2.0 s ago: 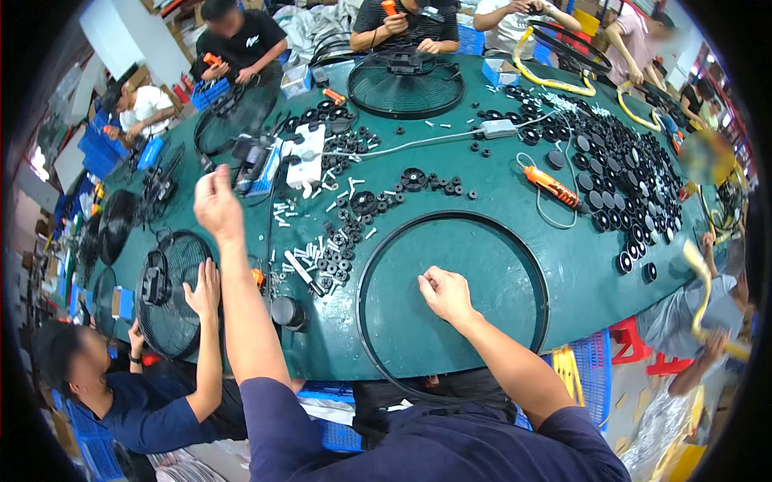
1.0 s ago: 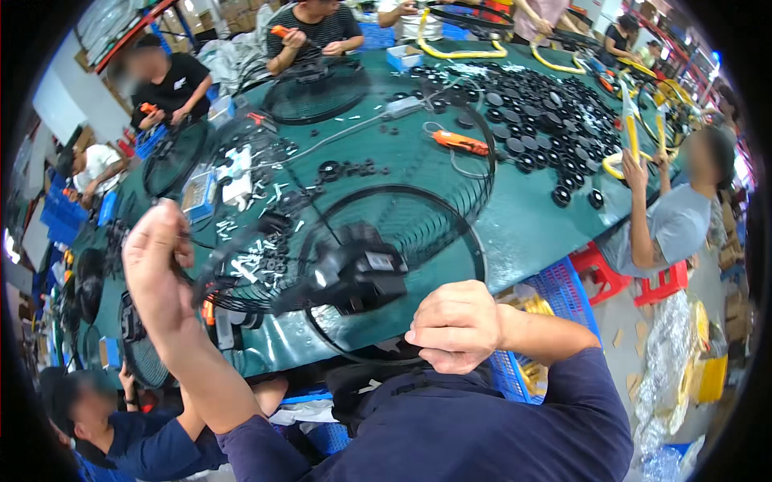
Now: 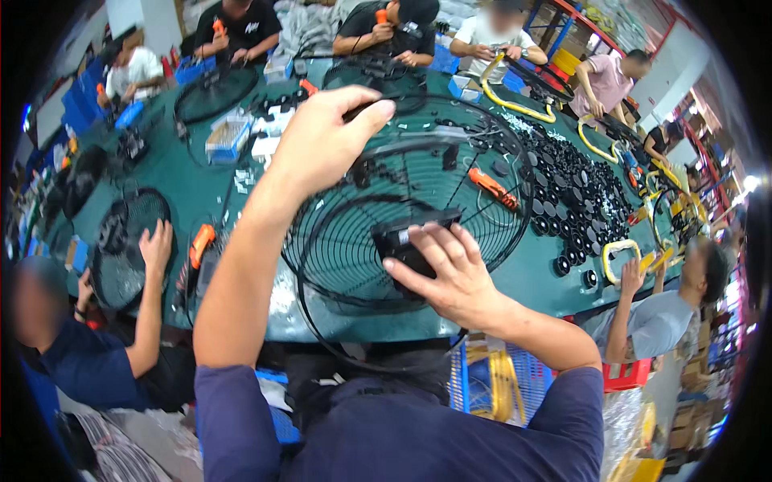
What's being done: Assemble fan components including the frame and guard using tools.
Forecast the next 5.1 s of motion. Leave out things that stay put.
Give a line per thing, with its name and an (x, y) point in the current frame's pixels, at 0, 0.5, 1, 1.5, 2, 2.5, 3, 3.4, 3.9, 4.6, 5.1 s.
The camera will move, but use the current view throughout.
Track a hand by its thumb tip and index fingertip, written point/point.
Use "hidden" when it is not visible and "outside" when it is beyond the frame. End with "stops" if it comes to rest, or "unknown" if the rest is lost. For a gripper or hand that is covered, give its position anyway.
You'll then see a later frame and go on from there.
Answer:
black wire fan guard with motor: (408, 207) (409, 252) (376, 284) (381, 286) (371, 284) (381, 288) (384, 284) (383, 275) stops
black fan frame ring: (386, 284) (395, 289) (374, 295) (381, 291) (376, 288) (389, 291) (387, 288) (383, 278) stops
left hand: (388, 107)/(382, 102) (304, 287)/(298, 280) (301, 307)/(289, 291) (295, 294)/(292, 283) (296, 298)/(293, 283) (295, 298)/(293, 284) (292, 296)/(291, 281) (288, 293)/(287, 280) stops
right hand: (431, 279)/(394, 260) (479, 281)/(458, 216) (426, 297)/(404, 239) (414, 300)/(394, 245) (412, 305)/(389, 247) (475, 263)/(484, 240) (477, 287)/(489, 265) (468, 273)/(478, 251) (464, 275)/(476, 253) unknown

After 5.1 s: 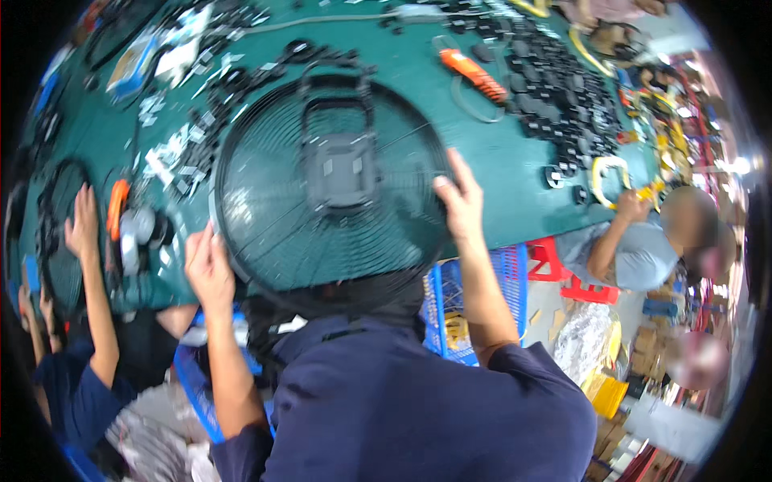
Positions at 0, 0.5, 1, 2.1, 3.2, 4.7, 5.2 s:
orange electric screwdriver: (475, 76) (474, 75) (529, 112) (514, 226) (479, 254) (506, 335) (410, 390)
left hand: (215, 238)/(210, 221) (218, 235)/(214, 218) (217, 233)/(212, 220) (172, 202)/(167, 190) (177, 226)/(179, 216) (285, 314)/(285, 301) (313, 320)/(328, 327)
right hand: (436, 180)/(451, 152) (484, 92)/(488, 81) (515, 120)/(513, 108) (492, 217)/(512, 198) (460, 258)/(464, 223) (527, 344)/(512, 303) (427, 397)/(421, 352)

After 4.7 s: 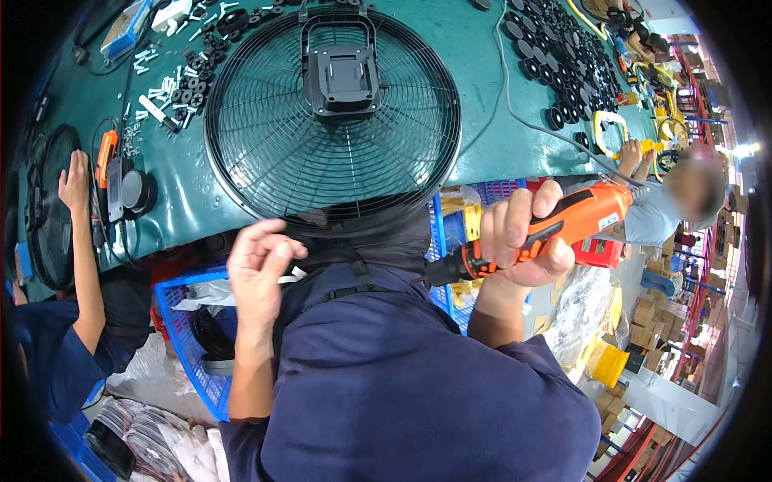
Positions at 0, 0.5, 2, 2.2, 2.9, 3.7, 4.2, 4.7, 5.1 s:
orange electric screwdriver: (543, 231) (460, 266) (444, 252) (437, 243) (431, 248) (433, 256) (439, 256) (502, 196) (497, 151)
left hand: (283, 240)/(283, 227) (315, 246)/(331, 256) (341, 233)/(355, 246) (331, 227)/(350, 239) (339, 229)/(359, 239) (338, 230)/(357, 240) (338, 230)/(355, 239) (243, 180)/(206, 146) (311, 190)/(243, 164)
right hand: (563, 248)/(544, 200) (468, 294)/(457, 230) (391, 278)/(400, 221) (375, 272)/(384, 212) (387, 259)/(391, 221) (389, 274)/(390, 245) (378, 281)/(373, 255) (492, 180)/(489, 172) (498, 135)/(484, 129)

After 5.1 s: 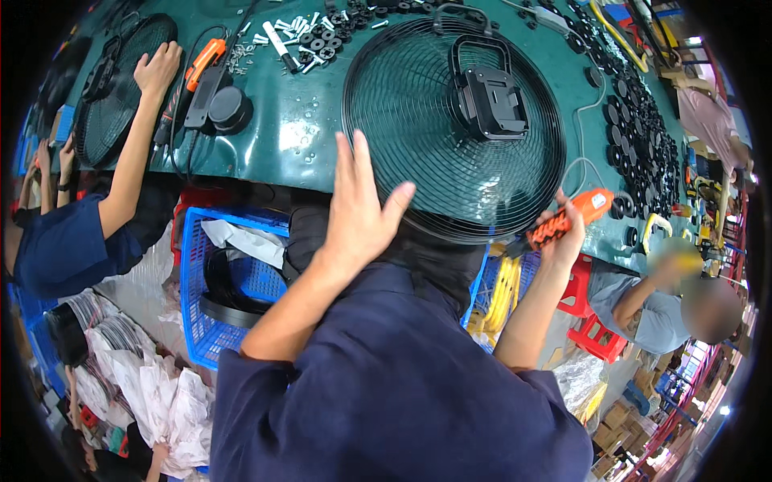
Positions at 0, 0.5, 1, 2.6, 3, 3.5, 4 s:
orange electric screwdriver: (564, 218) (578, 249) (595, 281) (555, 251) (551, 229) (542, 197) (535, 183)
left hand: (409, 187)/(355, 133) (278, 75)/(272, 69) (262, 62)/(260, 64) (410, 226)/(419, 241) (414, 221)/(420, 240) (418, 232)/(418, 240) (401, 216)/(432, 151)
right hand: (571, 205)/(560, 195) (590, 237)/(580, 221) (615, 297)/(613, 256) (535, 264)/(541, 219) (523, 237)/(523, 191) (494, 214)/(491, 166) (487, 203)/(480, 154)

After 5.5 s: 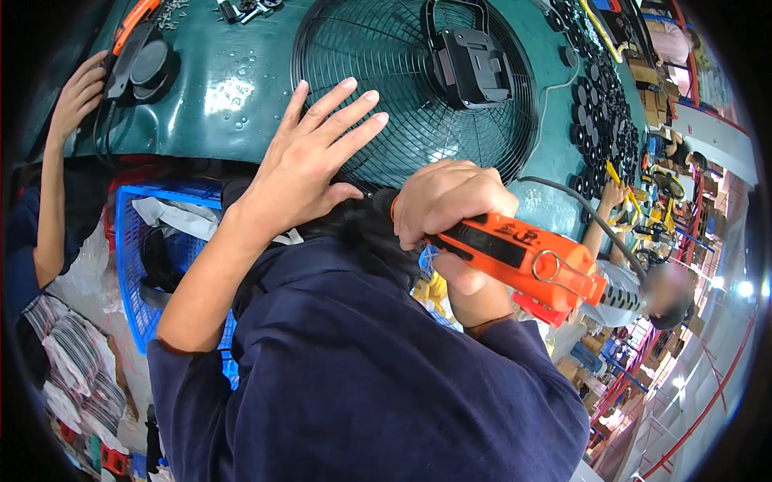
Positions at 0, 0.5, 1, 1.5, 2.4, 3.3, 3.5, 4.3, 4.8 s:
orange electric screwdriver: (501, 251) (493, 209) (525, 227) (537, 188) (547, 250) (541, 282) (541, 280) (502, 303) (495, 291)
left hand: (349, 189)/(387, 119) (348, 189)/(384, 117) (336, 22)/outside (329, 160)/(275, 104) (228, 33)/(227, 33) (350, 203)/(351, 220) (353, 209)/(353, 224) (362, 203)/(361, 226) (346, 188)/(359, 186)
right hand: (440, 287)/(436, 218) (420, 252)/(406, 205) (524, 214)/(524, 203) (547, 175)/(531, 166) (573, 256)/(565, 225) (547, 310)/(557, 255) (546, 303)/(550, 252) (458, 317)/(489, 274) (433, 285)/(473, 246)

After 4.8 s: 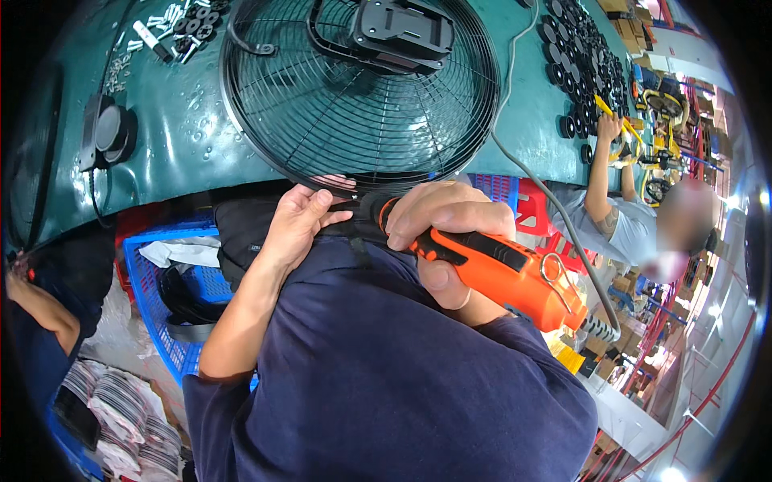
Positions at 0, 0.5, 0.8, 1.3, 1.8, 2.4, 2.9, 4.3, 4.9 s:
black wire fan guard with motor: (361, 84) (361, 82) (359, 80) (359, 79) (360, 78) (360, 81) (361, 75) (481, 37) (411, 92)
black fan frame ring: (361, 88) (361, 86) (360, 84) (360, 83) (361, 82) (361, 85) (361, 79) (462, 68) (410, 97)
orange electric screwdriver: (482, 261) (478, 240) (475, 248) (477, 240) (489, 213) (492, 211) (473, 232) (566, 198) (522, 201)
left hand: (327, 186)/(341, 180) (337, 185)/(349, 180) (337, 181)/(350, 180) (337, 184)/(349, 178) (333, 182)/(348, 179) (336, 185)/(348, 180) (335, 182)/(348, 178) (453, 73)/(489, 96) (257, 133)/(289, 132)
right hand: (418, 267)/(446, 219) (432, 256)/(439, 194) (419, 253)/(426, 208) (435, 254)/(432, 206) (427, 237)/(425, 193) (415, 233)/(429, 205) (394, 270)/(404, 218) (571, 202)/(551, 159) (539, 183)/(525, 179)

